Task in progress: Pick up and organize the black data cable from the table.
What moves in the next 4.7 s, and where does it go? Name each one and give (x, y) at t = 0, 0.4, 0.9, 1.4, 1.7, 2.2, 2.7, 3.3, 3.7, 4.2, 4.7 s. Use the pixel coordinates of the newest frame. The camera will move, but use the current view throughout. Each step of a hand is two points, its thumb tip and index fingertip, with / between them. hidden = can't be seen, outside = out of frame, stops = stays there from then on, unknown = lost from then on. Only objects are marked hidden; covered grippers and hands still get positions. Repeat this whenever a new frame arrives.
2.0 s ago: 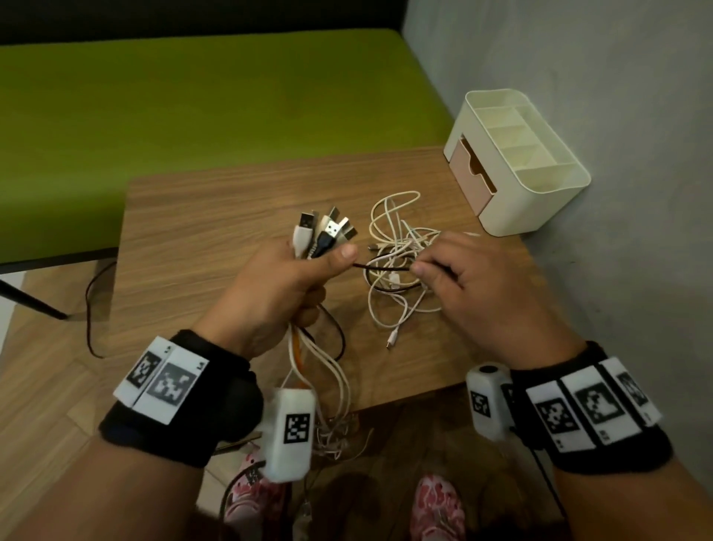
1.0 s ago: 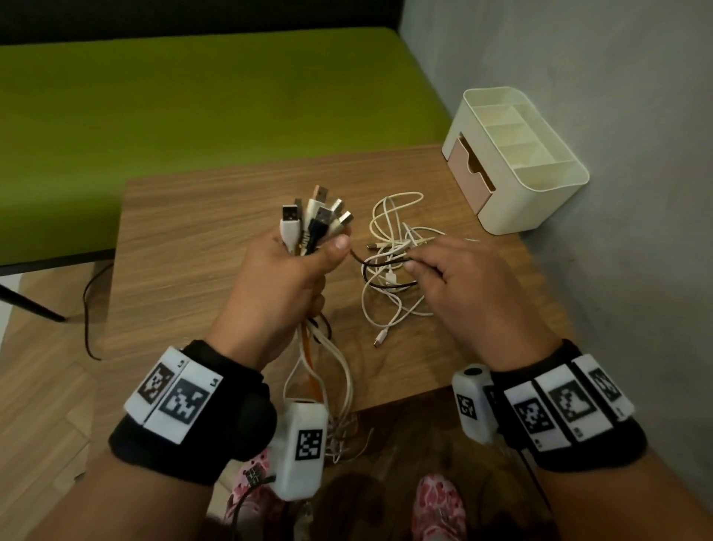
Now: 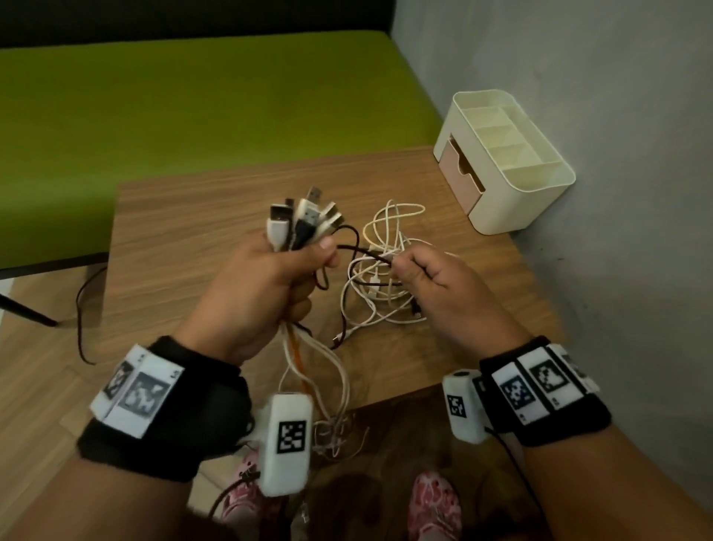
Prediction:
bundle of USB cables: (299, 232) (344, 264) (241, 223) (306, 233) (311, 232) (330, 250) (250, 227) (301, 257) (356, 263) (333, 276) (382, 308)
black data cable: (359, 250) (321, 235) (333, 260) (352, 275) (353, 321) (346, 347) (352, 314) (385, 438) (394, 364) (355, 371) (411, 486)
left hand: (333, 248)/(330, 259) (363, 277)/(353, 296) (275, 242)/(273, 257) (314, 239)/(317, 254) (324, 240)/(328, 258) (336, 263)/(332, 285) (280, 229)/(281, 240) (338, 263)/(335, 274) (384, 261)/(386, 295) (352, 282)/(350, 311) (420, 322)/(411, 336)
right hand: (393, 257)/(389, 277) (367, 271)/(374, 283) (381, 262)/(381, 275) (368, 250)/(361, 247) (372, 255)/(369, 256) (371, 249)/(360, 242) (403, 267)/(393, 270) (444, 456)/(476, 461) (359, 415)/(357, 358) (388, 330)/(382, 282) (394, 302)/(369, 262)

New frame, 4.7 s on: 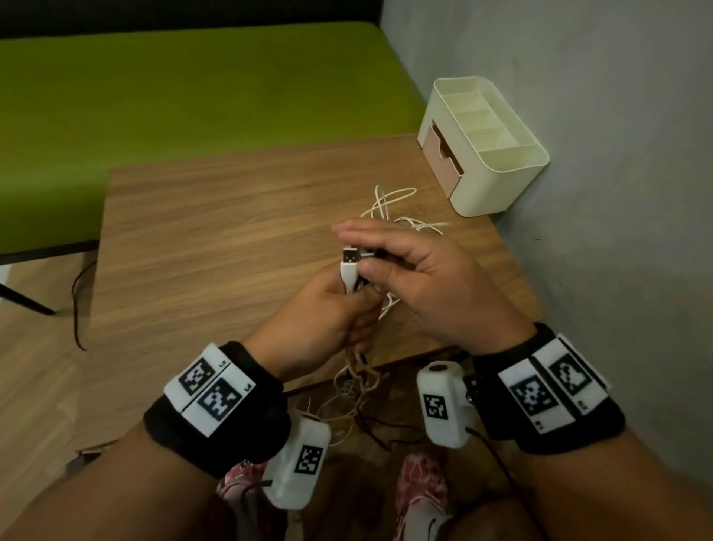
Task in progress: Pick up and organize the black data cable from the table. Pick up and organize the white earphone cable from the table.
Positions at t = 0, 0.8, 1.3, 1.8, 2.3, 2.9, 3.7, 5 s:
bundle of USB cables: (353, 273) (362, 272) (367, 252) (351, 234) (314, 213) (301, 210) stops
black data cable: (377, 433) (356, 433) (360, 416) (360, 430) (352, 416) (337, 402) (356, 362) (358, 367)
tangled white cables: (393, 214) (393, 214) (393, 214) (393, 214) (393, 214) (366, 216) (360, 245) (346, 262)
left hand: (389, 287)/(381, 300) (391, 284)/(379, 307) (390, 264)/(385, 276) (360, 231)/(372, 256) (324, 206)/(323, 240) (313, 207)/(316, 238) (310, 207)/(311, 237) (315, 212)/(311, 240)
right hand: (364, 267)/(340, 230) (393, 237)/(364, 222) (372, 240)/(362, 232) (383, 238)/(371, 212) (415, 257)/(410, 247) (371, 252)/(372, 248) (404, 214)/(416, 232) (364, 247)/(365, 244)

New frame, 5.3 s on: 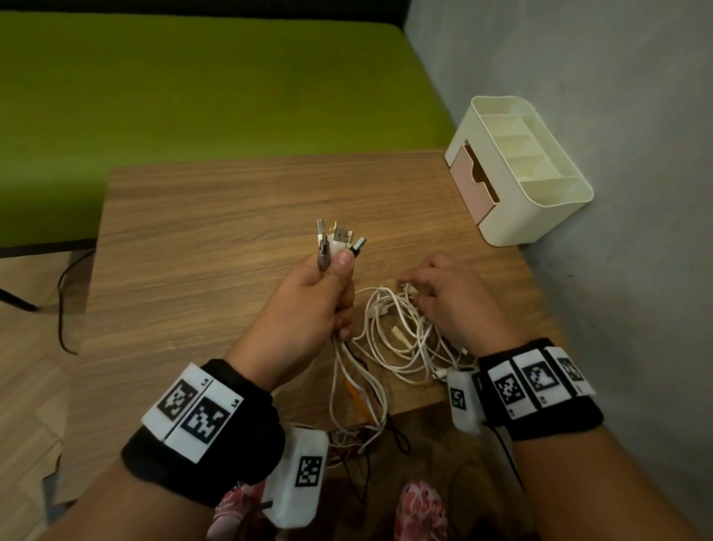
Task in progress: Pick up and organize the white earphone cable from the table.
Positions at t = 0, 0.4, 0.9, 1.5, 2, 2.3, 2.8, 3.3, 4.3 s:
bundle of USB cables: (336, 247) (337, 247) (336, 247) (338, 243) (348, 242) (350, 240) (337, 236) (357, 233) (341, 214)
black data cable: (394, 433) (393, 434) (392, 433) (397, 436) (404, 448) (405, 447) (400, 444) (399, 436) (371, 301)
tangled white cables: (403, 331) (401, 332) (407, 330) (416, 296) (451, 314) (425, 311) (420, 320) (425, 331) (421, 293)
left hand: (348, 251)/(344, 280) (349, 252)/(345, 281) (350, 251)/(345, 282) (354, 247)/(347, 280) (362, 246)/(356, 279) (364, 244)/(357, 279) (353, 240)/(354, 274) (374, 242)/(384, 255) (355, 218)/(375, 224)
right hand: (411, 292)/(393, 275) (402, 294)/(418, 293) (408, 291)/(416, 281) (431, 241)/(443, 215) (448, 250)/(441, 241) (444, 247)/(434, 239) (445, 238)/(454, 223) (405, 258)/(415, 243) (390, 322)/(393, 319)

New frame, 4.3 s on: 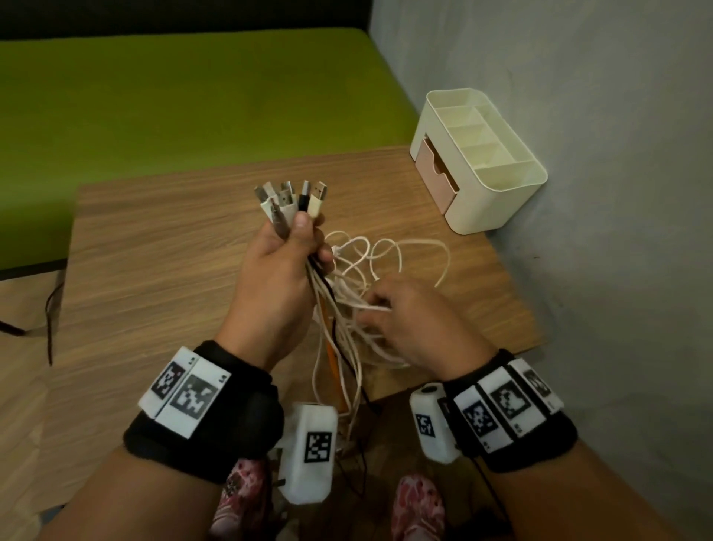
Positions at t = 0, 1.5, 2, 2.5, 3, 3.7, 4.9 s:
bundle of USB cables: (289, 211) (259, 215) (248, 204) (230, 204) (170, 194) (251, 227) (272, 249)
black data cable: (325, 292) (311, 310) (314, 307) (300, 319) (278, 307) (286, 337) (279, 360)
tangled white cables: (365, 279) (346, 300) (353, 297) (363, 292) (407, 256) (363, 288) (363, 308)
left hand: (303, 214)/(322, 218) (282, 210)/(289, 234) (263, 197)/(281, 226) (252, 196)/(256, 231) (190, 181)/(211, 209) (291, 228)/(278, 251) (315, 274)/(288, 282)
right hand: (353, 313)/(356, 310) (363, 258)/(343, 237) (335, 296)/(344, 307) (341, 273)/(333, 242) (355, 282)/(367, 296) (360, 260)/(350, 263) (340, 270)/(345, 277)

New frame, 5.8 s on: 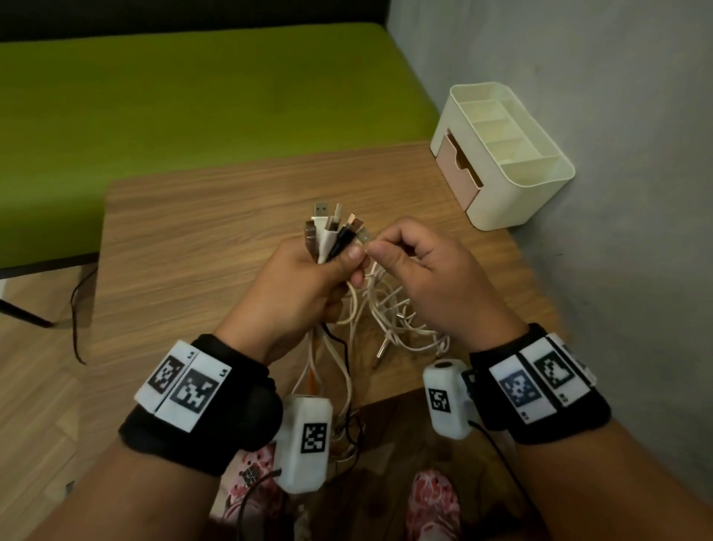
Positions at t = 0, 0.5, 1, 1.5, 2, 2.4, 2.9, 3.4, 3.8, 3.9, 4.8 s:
bundle of USB cables: (330, 238) (294, 240) (326, 233) (279, 204) (280, 236) (200, 188) (299, 221) (304, 223) (277, 218) (281, 225) (341, 248)
black data cable: (343, 348) (314, 346) (336, 340) (328, 321) (304, 344) (289, 308) (320, 331) (329, 336) (317, 341) (304, 340) (326, 344)
tangled white cables: (392, 307) (415, 295) (396, 303) (412, 294) (392, 275) (404, 280) (382, 296) (367, 288) (377, 292) (383, 289) (375, 300)
left hand: (359, 247)/(362, 268) (315, 248)/(325, 265) (348, 237)/(359, 242) (316, 211)/(325, 233) (299, 243)/(308, 254) (233, 182)/(245, 200) (320, 224)/(341, 225) (336, 232)/(343, 255) (306, 232)/(326, 260) (305, 241)/(317, 265) (336, 264)/(349, 274)
right hand: (375, 241)/(370, 256) (396, 235)/(393, 244) (367, 241)/(365, 247) (395, 244)/(402, 255) (396, 222)/(387, 228) (406, 239)/(404, 246) (366, 246)/(362, 244) (357, 251)/(352, 260) (366, 246)/(363, 253) (382, 242)/(377, 241) (357, 259)/(358, 261)

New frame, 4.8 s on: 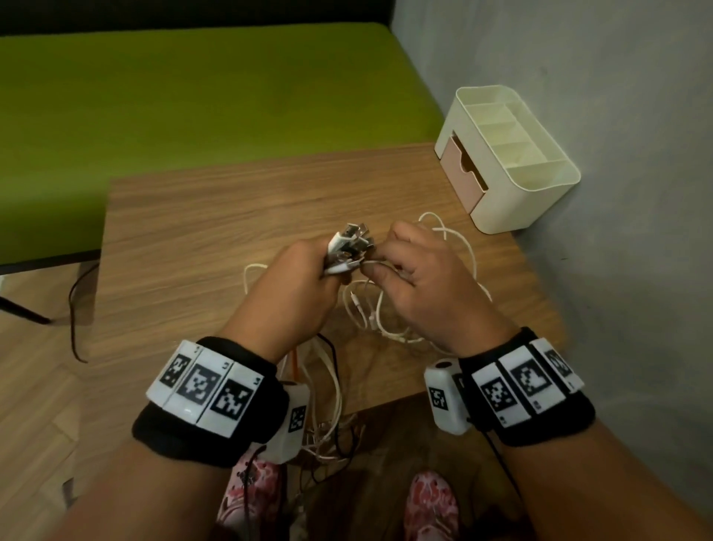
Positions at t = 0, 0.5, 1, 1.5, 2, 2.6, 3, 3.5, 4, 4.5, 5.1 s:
bundle of USB cables: (348, 250) (270, 202) (273, 217) (312, 227) (296, 220) (241, 219) (339, 241) (330, 238) (273, 221) (308, 231) (206, 195)
black data cable: (331, 347) (336, 333) (312, 337) (340, 359) (337, 350) (287, 329) (344, 351) (339, 354) (307, 343) (328, 353) (304, 327)
tangled white cables: (381, 303) (389, 257) (410, 289) (384, 320) (389, 328) (477, 280) (484, 279) (412, 293) (421, 300) (401, 313) (405, 292)
left hand: (342, 266)/(355, 277) (301, 204)/(309, 241) (299, 224)/(303, 250) (338, 243)/(341, 276) (325, 232)/(333, 262) (263, 219)/(282, 235) (356, 246)/(371, 241) (341, 250)/(348, 275) (296, 231)/(298, 257) (336, 245)/(333, 273) (251, 197)/(255, 229)
right hand: (364, 262)/(364, 264) (373, 249)/(399, 209) (420, 231)/(403, 219) (367, 270)/(353, 271) (359, 268)/(349, 278) (371, 274)/(360, 269) (366, 272)/(356, 270) (386, 259)/(382, 259) (435, 230)/(426, 222) (399, 258)/(390, 233) (457, 243)/(456, 262)

